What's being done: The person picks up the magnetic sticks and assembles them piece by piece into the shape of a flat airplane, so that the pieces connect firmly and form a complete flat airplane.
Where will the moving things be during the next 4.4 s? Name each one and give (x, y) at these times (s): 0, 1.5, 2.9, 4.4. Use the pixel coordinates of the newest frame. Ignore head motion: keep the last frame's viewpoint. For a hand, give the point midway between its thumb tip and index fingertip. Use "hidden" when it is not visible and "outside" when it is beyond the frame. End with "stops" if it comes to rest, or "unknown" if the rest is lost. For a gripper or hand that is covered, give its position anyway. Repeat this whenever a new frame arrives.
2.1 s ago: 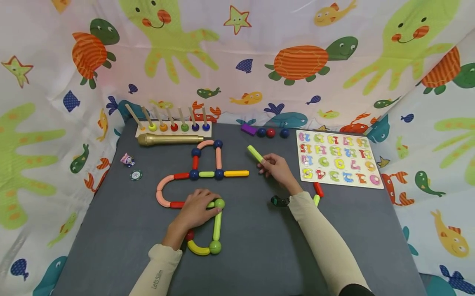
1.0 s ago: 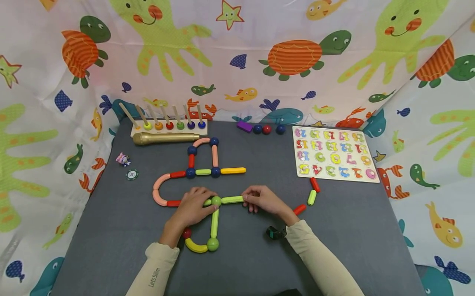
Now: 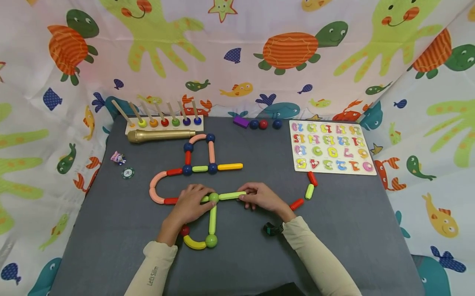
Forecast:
dark blue magnetic ball: (254, 124) (254, 124) hidden (248, 170)
right hand: (240, 195) (289, 155) (253, 140) (247, 168)

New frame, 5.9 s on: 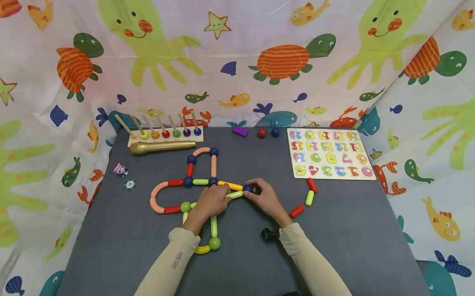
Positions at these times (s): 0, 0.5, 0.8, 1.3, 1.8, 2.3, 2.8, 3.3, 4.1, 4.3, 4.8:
left hand: (233, 197) (233, 197) (234, 192) (241, 186) (240, 188) (218, 177) (212, 201) (218, 201) (236, 189) (239, 188) (242, 192)
right hand: (247, 188) (248, 190) (248, 190) (248, 190) (247, 191) (247, 190) (247, 189) (248, 189) (279, 188) (283, 175) (265, 136)

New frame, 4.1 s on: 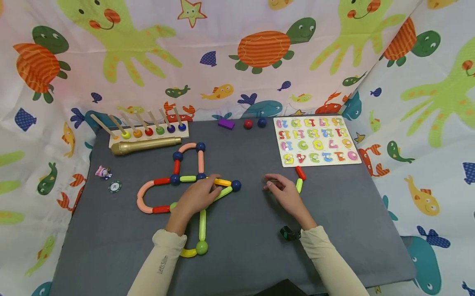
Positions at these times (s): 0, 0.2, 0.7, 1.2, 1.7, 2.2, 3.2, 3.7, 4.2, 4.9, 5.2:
short red magnetic stick: (301, 173) (301, 173) (300, 174) (300, 174) (300, 174) (298, 165) (244, 178) stops
left hand: (225, 184) (228, 183) (231, 186) (232, 188) stops
right hand: (267, 179) (271, 166) (251, 128) (262, 131) (295, 162) (297, 169) (245, 175) (244, 175) (247, 176) (267, 178) (288, 195)

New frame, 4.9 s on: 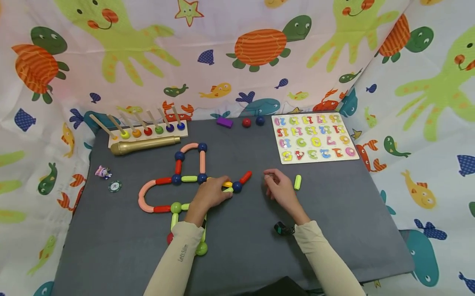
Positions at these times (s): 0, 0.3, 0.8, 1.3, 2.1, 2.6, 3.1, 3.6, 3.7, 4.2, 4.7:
short red magnetic stick: (286, 197) (286, 197) (278, 198) (248, 192) stops
red magnetic ball: (246, 123) (246, 123) (246, 123) (246, 123) (246, 123) (246, 123) (251, 128) (255, 134) (258, 135) (259, 155) (252, 168)
right hand: (266, 175) (286, 191) (276, 200) (248, 193) (247, 191) (250, 139) (244, 129) (255, 134) (258, 134) (257, 154) (252, 166)

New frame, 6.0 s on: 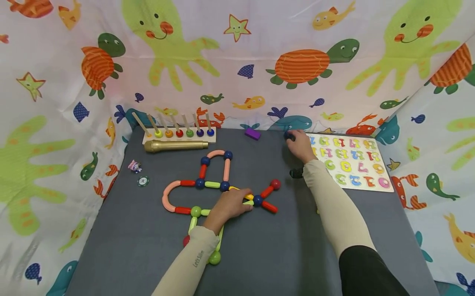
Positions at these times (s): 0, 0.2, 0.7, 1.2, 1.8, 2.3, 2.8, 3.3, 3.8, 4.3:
dark blue magnetic ball: (288, 135) (286, 134) (281, 137) (297, 155) (304, 200) (285, 212) (282, 215) stops
short light-green magnetic stick: (323, 205) (323, 205) (323, 205) (323, 205) (323, 205) (323, 205) (323, 205) (322, 207) (291, 202) (281, 201)
left hand: (255, 201) (255, 201) (254, 202) (254, 202) (255, 202) (255, 202) (254, 202) (271, 203) (275, 208) (275, 205)
right hand: (289, 136) (289, 139) (282, 137) (294, 153) (303, 195) (283, 208) (291, 205) (323, 203) (292, 197) (282, 198)

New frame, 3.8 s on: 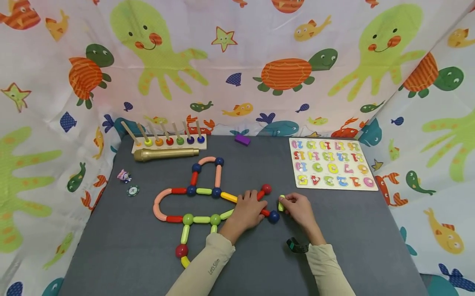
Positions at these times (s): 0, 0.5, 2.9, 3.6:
short light-green magnetic stick: (281, 203) (272, 203) (273, 203) hidden
left hand: (267, 210) (266, 208) (165, 196) unknown
right hand: (282, 199) (273, 200) (275, 207) unknown

